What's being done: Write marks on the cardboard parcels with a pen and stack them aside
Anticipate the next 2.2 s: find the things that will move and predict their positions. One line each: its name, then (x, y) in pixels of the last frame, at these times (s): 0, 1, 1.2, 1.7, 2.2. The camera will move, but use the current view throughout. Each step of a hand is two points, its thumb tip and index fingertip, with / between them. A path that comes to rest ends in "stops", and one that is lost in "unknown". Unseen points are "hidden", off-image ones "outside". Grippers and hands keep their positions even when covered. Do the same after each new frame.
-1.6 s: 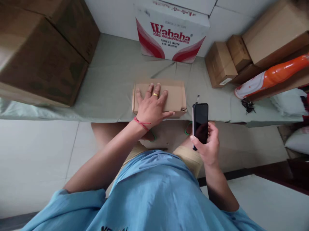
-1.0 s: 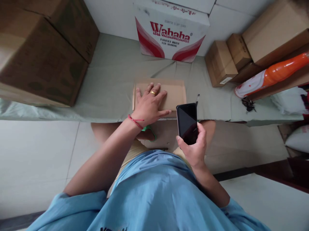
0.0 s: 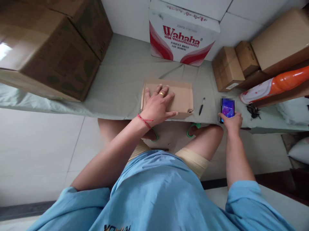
small plain cardboard box: (168, 100) (168, 100) (168, 100) (173, 97) (179, 109)
left hand: (175, 114)/(175, 96) (169, 115)/(171, 88) (162, 117)/(170, 83) (168, 115)/(163, 84) (176, 115)/(168, 112)
right hand: (219, 115)/(233, 112) (220, 112)/(231, 111) (224, 114)/(233, 114) (220, 131)/(220, 132) (174, 144)/(207, 122)

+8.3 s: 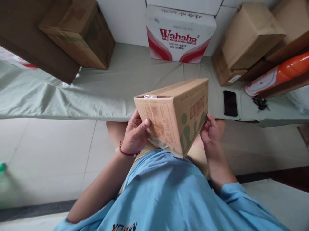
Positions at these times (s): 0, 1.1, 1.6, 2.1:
green-printed coconut carton: (174, 116) (170, 114) (178, 118) (185, 121)
right hand: (207, 114)/(206, 115) (196, 146)/(208, 129) (219, 124)/(220, 120) (229, 121)/(224, 122)

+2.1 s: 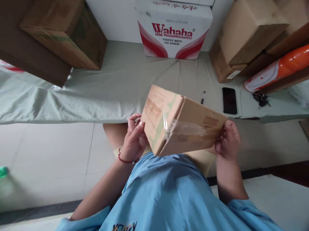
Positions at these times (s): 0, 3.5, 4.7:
black and white pen: (203, 98) hidden outside
green-printed coconut carton: (181, 122) (185, 81) (176, 87)
left hand: (144, 121)/(141, 116) (191, 119)/(217, 98) (207, 107)/(208, 90)

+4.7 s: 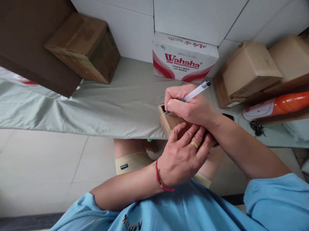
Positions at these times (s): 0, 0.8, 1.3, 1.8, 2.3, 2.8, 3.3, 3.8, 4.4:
black smartphone: (229, 117) (229, 117) (229, 117) (229, 117) (229, 125) (228, 131) (291, 134) hidden (250, 118)
black and white pen: (189, 96) (190, 95) (205, 109) (210, 114) (213, 116) stops
green-printed coconut carton: (181, 123) (182, 124) (188, 122) (189, 121) (190, 120) (191, 123) stops
left hand: (209, 149)/(211, 135) (209, 150)/(210, 136) (209, 152)/(211, 136) (208, 151)/(211, 136) (208, 150)/(214, 137) (199, 156)/(207, 144) (186, 160)/(183, 150) unknown
right hand: (166, 103)/(174, 109) (167, 95)/(175, 102) unknown

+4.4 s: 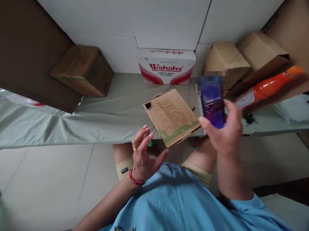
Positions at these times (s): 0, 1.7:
black smartphone: (212, 101) (215, 121)
left hand: (168, 148)/(154, 134) (154, 120)/(157, 128)
right hand: (199, 119)/(219, 103) (179, 127)/(193, 110)

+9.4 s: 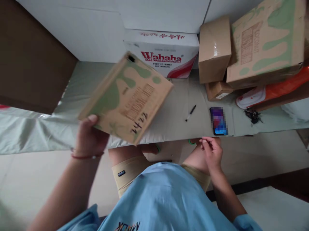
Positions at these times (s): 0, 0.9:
coconut carton numbered 2422: (127, 99) (182, 133)
left hand: (104, 112)/(99, 96) (151, 135)/(155, 124)
right hand: (204, 140)/(202, 138) (216, 145)/(219, 129)

